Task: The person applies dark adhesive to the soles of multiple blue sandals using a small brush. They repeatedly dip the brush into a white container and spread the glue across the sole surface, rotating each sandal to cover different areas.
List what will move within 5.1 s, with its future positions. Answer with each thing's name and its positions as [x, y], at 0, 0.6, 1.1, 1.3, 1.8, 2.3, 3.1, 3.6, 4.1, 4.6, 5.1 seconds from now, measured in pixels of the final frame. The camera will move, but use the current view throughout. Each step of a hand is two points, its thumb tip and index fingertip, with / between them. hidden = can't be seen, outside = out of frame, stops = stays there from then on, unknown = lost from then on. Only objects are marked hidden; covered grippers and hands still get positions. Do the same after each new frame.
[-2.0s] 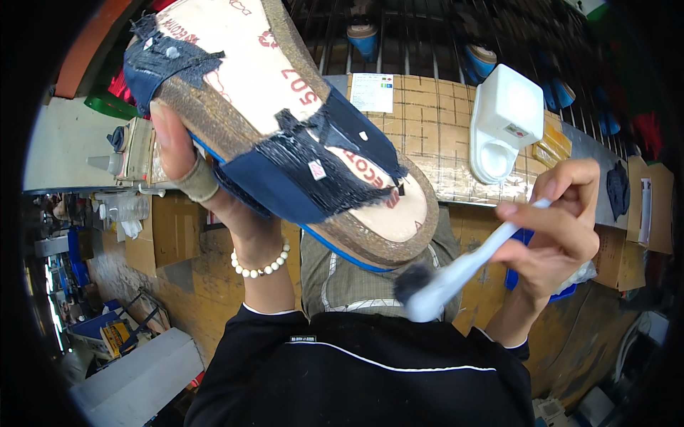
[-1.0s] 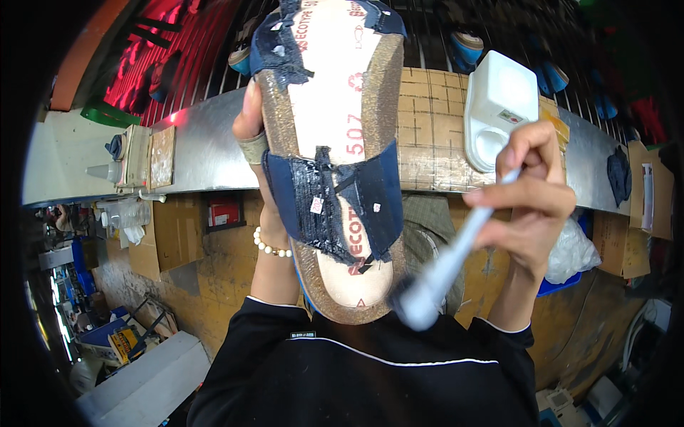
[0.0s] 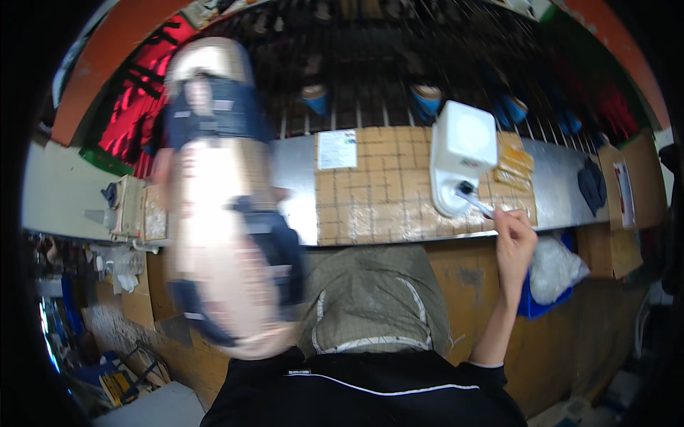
small white brush with dark bristles: [480, 205] [433, 171] [480, 175] [469, 212] [458, 251] [440, 294] [427, 269] [433, 244] [438, 295] [426, 269] [403, 295]
navy cork sandal on blue last: [227, 197] [301, 198] [334, 216] [333, 211] [344, 203] [329, 205] [295, 211] [297, 227] [331, 209] [292, 186] [276, 203]
left hand: [216, 216]/[153, 164] [312, 240]/[245, 133] [310, 265]/[292, 141] [290, 239]/[300, 123] [289, 201]/[367, 163] [278, 188]/[298, 123] [324, 177]/[234, 125] [367, 171]/[275, 127] [325, 152]/[281, 109] [288, 139]/[214, 106] [268, 147]/[197, 124]
right hand: [492, 212]/[493, 215] [452, 204]/[492, 150] [495, 188]/[526, 130] [466, 224]/[496, 145] [451, 260]/[475, 178] [434, 288]/[461, 217] [416, 286]/[447, 230] [432, 257]/[458, 194] [432, 294]/[454, 231] [419, 290]/[446, 235] [400, 299]/[423, 245]

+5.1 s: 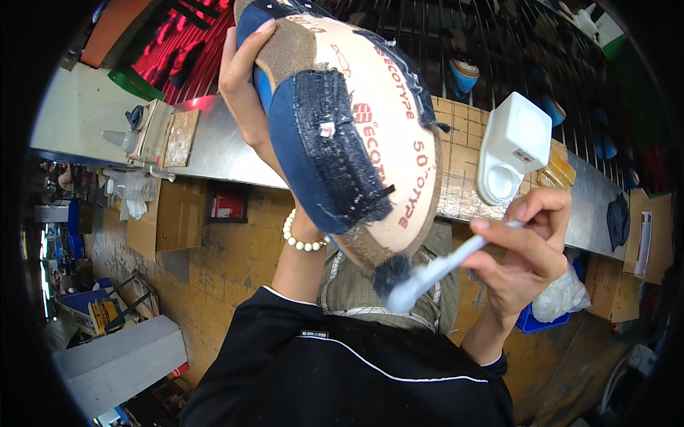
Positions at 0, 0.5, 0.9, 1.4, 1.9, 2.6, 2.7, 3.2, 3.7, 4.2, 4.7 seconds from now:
small white brush with dark bristles: [451, 262] [462, 266] [461, 244] [439, 211] [501, 81] [476, 137] [477, 138] [511, 154] [524, 198] [522, 197] [531, 203]
navy cork sandal on blue last: [347, 128] [360, 144] [364, 147] [368, 137] [250, 135] [213, 58] [214, 60] [219, 51] hidden hidden hidden
navy cork sandal on teal last: [255, 59] [255, 59] [255, 59] [255, 59] [255, 59] [255, 59] [255, 59] [246, 67] [200, 110] [219, 116] [356, 161]
left hand: [353, 71]/[282, 26] [374, 69]/[313, 20] [378, 79]/[330, 34] [407, 127]/[345, 60] [205, 165]/[245, 100] [200, 69]/[209, 65] [197, 72]/[203, 67] [248, 60]/[237, 48] [167, 114]/[211, 42] [186, 113]/[238, 51] [275, 155]/[336, 126]
right hand: [446, 267]/[485, 215] [451, 251]/[488, 207] [459, 249]/[491, 208] [460, 203]/[486, 168] [498, 96]/[510, 81] [474, 150]/[485, 133] [473, 150]/[485, 135] [509, 165]/[517, 152] [539, 218]/[546, 211] [527, 211]/[536, 208] [538, 211]/[541, 199]

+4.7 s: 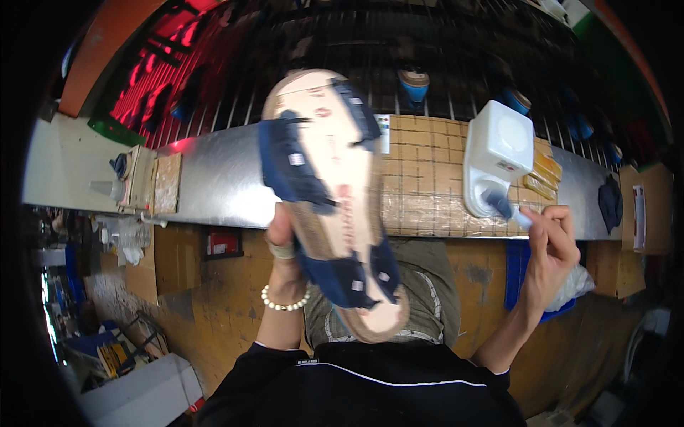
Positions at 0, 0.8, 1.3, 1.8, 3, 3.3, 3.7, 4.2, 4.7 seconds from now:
small white brush with dark bristles: [515, 215] [470, 166] [504, 218] [497, 269] [493, 213] [489, 263] [482, 287] [486, 212] [474, 285]
navy cork sandal on teal last: [333, 203] [407, 210] [425, 220] [422, 225] [400, 226] [406, 230] [400, 229] [377, 241] [287, 185]
left hand: [253, 214]/[310, 167] [372, 339]/[407, 236] [384, 356]/[427, 242] [376, 362]/[428, 233] [360, 284]/[405, 169] [361, 261]/[408, 163] [301, 243]/[364, 182] [246, 163]/[339, 124] [201, 248]/[169, 187]
right hand: [523, 222]/[526, 207] [500, 201]/[531, 164] [514, 218]/[536, 164] [503, 260]/[521, 185] [505, 241]/[529, 181] [489, 263]/[514, 194] [482, 289]/[497, 220] [489, 243]/[510, 193] [475, 292]/[509, 233]

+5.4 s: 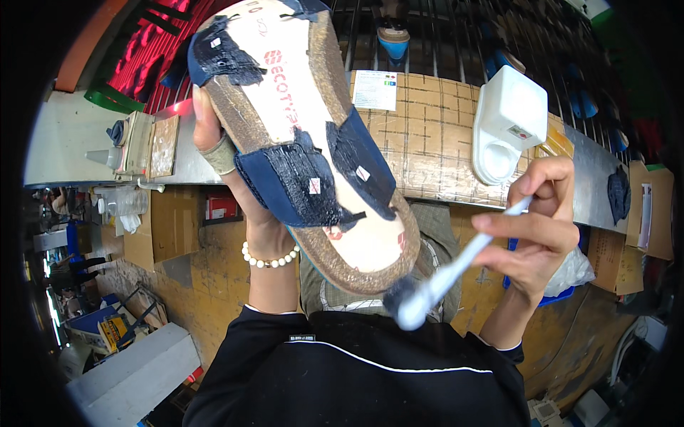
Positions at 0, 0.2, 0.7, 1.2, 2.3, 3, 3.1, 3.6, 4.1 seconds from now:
small white brush with dark bristles: [460, 265] [456, 252] [456, 242] [519, 178] [537, 107] [540, 203] [536, 216] [508, 248] [486, 285]
navy cork sandal on teal last: [302, 144] [313, 152] [339, 162] [150, 102] [385, 166] [403, 179] [400, 179] [389, 176] [377, 172]
left hand: [184, 132]/[243, 75] [207, 127]/[257, 74] [230, 108]/[288, 70] [93, 266]/[109, 29] [362, 243]/[294, 61] [316, 219]/[290, 20] [305, 210]/[290, 10] [229, 171]/[252, 11] [306, 132]/[263, 11]
right hand: [457, 256]/[481, 204] [457, 257]/[480, 204] [455, 252]/[472, 202] [529, 189]/[540, 190] [554, 161]/[595, 121] [535, 209]/[573, 135] [515, 217]/[570, 145] [488, 246]/[534, 173] [476, 273]/[527, 198]

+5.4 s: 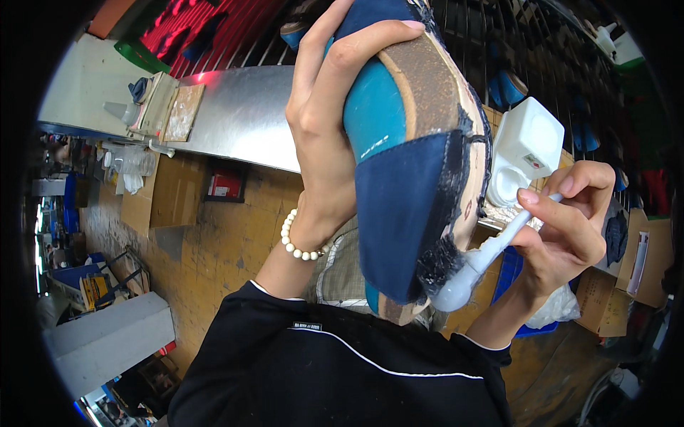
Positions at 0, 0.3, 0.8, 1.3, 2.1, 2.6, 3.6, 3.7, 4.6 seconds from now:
small white brush with dark bristles: [492, 248] [486, 275] [508, 232] [487, 284] [482, 273] [529, 205] [478, 236] [463, 255] [460, 268]
navy cork sandal on teal last: [419, 149] [419, 152] [428, 162] [415, 153] [345, 111] [268, 98] [362, 108] [354, 109] [382, 151]
left hand: [384, 76]/[390, 34] [415, 94]/[408, 37] [432, 102]/[412, 36] [430, 109]/[394, 32] [348, 57]/[272, 22] [298, 79]/[280, 48] [384, 83]/[308, 24] [376, 82]/[293, 26] [413, 122]/[364, 58]
right hand: [478, 255]/[520, 194] [479, 273]/[522, 214] [507, 238]/[538, 178] [483, 270]/[522, 212] [468, 263]/[520, 222] [537, 217]/[547, 218] [462, 258]/[517, 214] [455, 269]/[511, 221] [460, 259]/[498, 214]

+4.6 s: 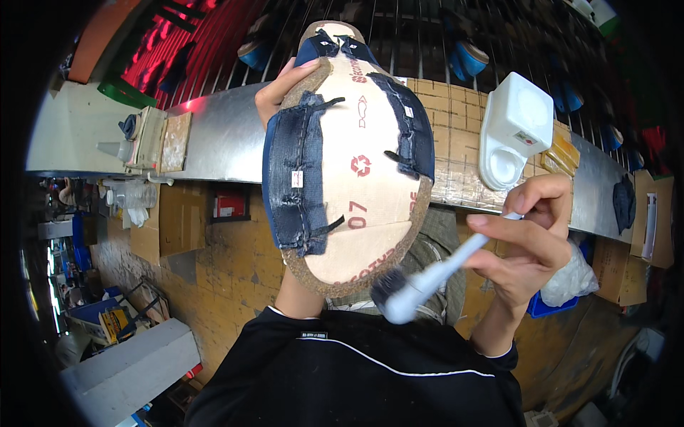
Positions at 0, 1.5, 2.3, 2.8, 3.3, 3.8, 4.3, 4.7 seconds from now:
small white brush with dark bristles: [449, 265] [405, 118] [385, 137] [374, 132] [520, 172] [526, 182] [528, 191] [538, 186]
navy cork sandal on teal last: [347, 160] [201, 94] [201, 57] hidden hidden hidden hidden hidden
navy cork sandal on blue last: [255, 50] [255, 50] [255, 50] [223, 58] [259, 128] [220, 134] [217, 148] [345, 139]
left hand: [374, 125]/[314, 70] [195, 108]/[221, 83] [189, 70]/[189, 65] [221, 54]/[211, 49] [191, 132]/[257, 74] [193, 127]/[233, 85] [183, 140]/[223, 87] [252, 168]/[335, 105]
right hand: [449, 255]/[482, 205] [409, 135]/[406, 144] [395, 148]/[400, 154] [384, 142]/[387, 146] [539, 194]/[542, 186] [535, 195]/[543, 190] [538, 204]/[545, 204] [550, 194]/[557, 179]

